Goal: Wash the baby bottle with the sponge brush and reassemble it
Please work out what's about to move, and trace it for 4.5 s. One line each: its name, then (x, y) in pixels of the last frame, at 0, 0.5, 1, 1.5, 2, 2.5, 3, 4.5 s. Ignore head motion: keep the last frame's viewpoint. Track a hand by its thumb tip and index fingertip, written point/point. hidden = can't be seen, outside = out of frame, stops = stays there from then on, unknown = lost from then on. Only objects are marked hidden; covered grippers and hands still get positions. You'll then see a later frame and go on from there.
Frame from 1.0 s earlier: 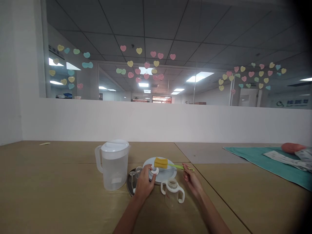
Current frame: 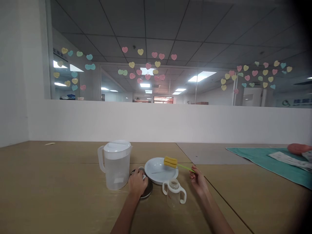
yellow sponge brush with green handle: (180, 166) (180, 167) (180, 165) (180, 164) (180, 164) (175, 165) (176, 167) (182, 172)
clear baby bottle with white handles: (174, 193) (174, 193) (174, 193) (175, 191) (159, 176) (153, 172) (149, 170) (170, 188)
left hand: (144, 176)/(143, 176) (146, 179)/(145, 173) (156, 177)/(158, 173) (179, 199)/(174, 182) (162, 177)/(157, 165) (157, 172)/(153, 163) (151, 173)/(157, 165) (171, 190)/(168, 176)
right hand: (192, 168)/(194, 167) (192, 169)/(194, 168) (191, 167)/(193, 167) (191, 168)/(193, 167) (190, 167)/(189, 165) (188, 166)/(187, 166) (188, 166)/(186, 167) (184, 172)/(184, 172)

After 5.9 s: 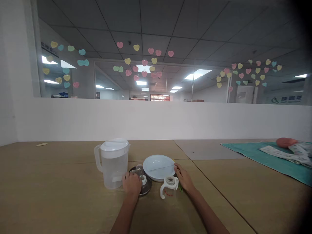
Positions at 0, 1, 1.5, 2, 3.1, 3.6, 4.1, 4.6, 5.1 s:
thin wire straw brush: (162, 168) (169, 169) (164, 165) (168, 162) hidden (160, 171) (169, 166) (171, 167) (166, 168)
left hand: (138, 175)/(136, 178) (152, 171)/(154, 172) (154, 174)/(153, 174) (155, 174)/(156, 174) (157, 173)/(159, 174) (157, 172)/(159, 172) (159, 173)/(161, 172) (153, 173)/(155, 172) (150, 170)/(150, 169)
right hand: (175, 167)/(173, 165) (180, 165)/(178, 165) (166, 160)/(166, 154) (187, 159)/(180, 161) (160, 173)/(155, 174) (164, 171)/(159, 169) (182, 158)/(177, 158) (190, 156)/(186, 156) (179, 166)/(175, 166)

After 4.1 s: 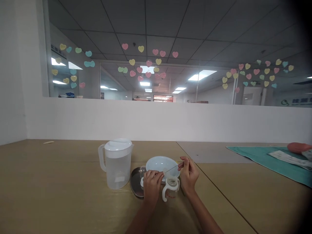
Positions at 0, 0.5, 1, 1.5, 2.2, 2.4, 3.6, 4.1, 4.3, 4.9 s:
bottle straw with disc and white weight: (159, 175) (155, 175) (151, 171) (151, 170) hidden hidden (169, 163) (167, 167) (168, 170) (169, 183)
left hand: (162, 174)/(164, 174) (156, 174)/(158, 173) (153, 170)/(153, 170) (153, 169)/(154, 168) (158, 171)/(160, 174) (159, 171)/(161, 174) (172, 162)/(174, 165) (172, 166)/(174, 168) (173, 169)/(174, 172) (170, 184)/(171, 177)
right hand: (186, 160)/(181, 159) (194, 158)/(191, 158) (182, 168)/(179, 168) (183, 169)/(181, 168) (186, 168)/(184, 168) (186, 168)/(184, 169) stops

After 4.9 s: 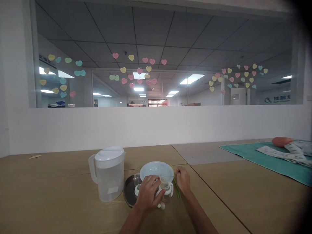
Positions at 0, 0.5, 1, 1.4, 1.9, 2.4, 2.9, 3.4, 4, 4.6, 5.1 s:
white collar ring with nipple: (138, 190) (138, 190) (138, 190) (139, 185) (143, 172) (159, 172) (166, 166) (170, 168) (170, 172) (164, 167) (165, 180)
thin wire straw brush: (168, 177) (164, 176) (164, 175) (164, 176) (164, 175) (169, 175) hidden hidden hidden hidden (155, 175)
left hand: (164, 190)/(164, 183) (141, 180)/(143, 180) (138, 186)/(139, 182) (136, 181)/(138, 180) (141, 174)/(142, 172) (154, 178)/(156, 175) (163, 171)/(165, 168) (161, 175)/(164, 175) (159, 181)/(163, 185) (165, 188)/(163, 177) (166, 190)/(168, 180)
right hand: (179, 173)/(177, 175) (179, 175)/(177, 176) (180, 175)/(179, 175) (180, 173)/(179, 173) (180, 172)/(179, 170) (177, 171)/(177, 171) (171, 173)/(167, 160) (170, 174)/(167, 164) (172, 176)/(167, 166) (166, 171)/(168, 160) (168, 182)/(167, 172)

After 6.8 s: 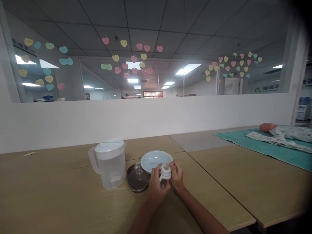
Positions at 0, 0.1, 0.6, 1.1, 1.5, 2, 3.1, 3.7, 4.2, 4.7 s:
right hand: (171, 164)/(170, 169) (171, 165)/(170, 169) (170, 164)/(166, 166) (171, 161)/(164, 165) (169, 162)/(162, 166) (164, 170)/(160, 168) (165, 178)/(163, 174) (164, 172)/(163, 163) (162, 170)/(163, 168) (161, 170)/(163, 168)

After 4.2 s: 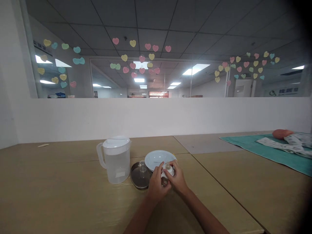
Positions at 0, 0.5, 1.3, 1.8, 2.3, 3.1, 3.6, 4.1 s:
clear dome bottle cap: (142, 167) (142, 167) (142, 167) (141, 167) (157, 169) (168, 166) stops
left hand: (167, 182)/(164, 163) (166, 182)/(164, 163) (146, 167)/(145, 158) (143, 172)/(142, 164) (158, 172)/(154, 169) (166, 179)/(164, 163) (165, 180)/(164, 165) (163, 176)/(161, 162)
right hand: (166, 169)/(167, 167) (165, 168)/(167, 167) (164, 172)/(168, 165) (165, 172)/(168, 165) (166, 178)/(168, 166) (166, 169)/(169, 164) (166, 170)/(169, 166) (175, 167)/(172, 162)

